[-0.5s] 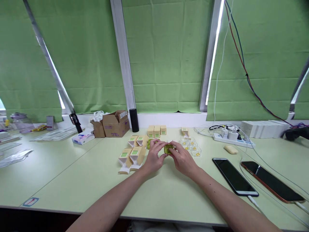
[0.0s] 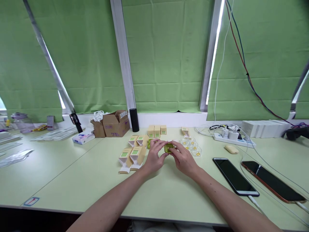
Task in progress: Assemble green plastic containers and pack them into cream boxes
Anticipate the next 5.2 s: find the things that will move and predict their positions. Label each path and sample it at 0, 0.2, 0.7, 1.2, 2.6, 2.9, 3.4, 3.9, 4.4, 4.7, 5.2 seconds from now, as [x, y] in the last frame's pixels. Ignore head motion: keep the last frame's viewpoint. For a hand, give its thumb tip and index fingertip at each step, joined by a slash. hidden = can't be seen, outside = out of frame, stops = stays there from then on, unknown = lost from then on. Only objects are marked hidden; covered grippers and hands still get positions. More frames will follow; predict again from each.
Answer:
green hinged plastic container: [168, 148] [169, 148] [172, 145] [170, 149] [161, 145] [160, 144] [161, 143] [161, 144] [162, 145] stops
left hand: [167, 152]/[170, 143] [167, 152]/[169, 143] [166, 154]/[167, 141] [168, 154]/[172, 144] [163, 151]/[159, 142] [163, 149]/[158, 140] [164, 149]/[159, 140] [164, 150]/[159, 141] [163, 150]/[160, 141] [163, 150]/[161, 141] [164, 152]/[163, 142]
right hand: [173, 152]/[167, 150] [174, 152]/[166, 151] [175, 146]/[173, 146] [174, 144]/[174, 151] [174, 150]/[171, 149] [172, 147]/[171, 146] [177, 143]/[175, 144] [175, 147]/[176, 142] [173, 146]/[173, 143] [174, 146]/[173, 142] [170, 147]/[171, 144]

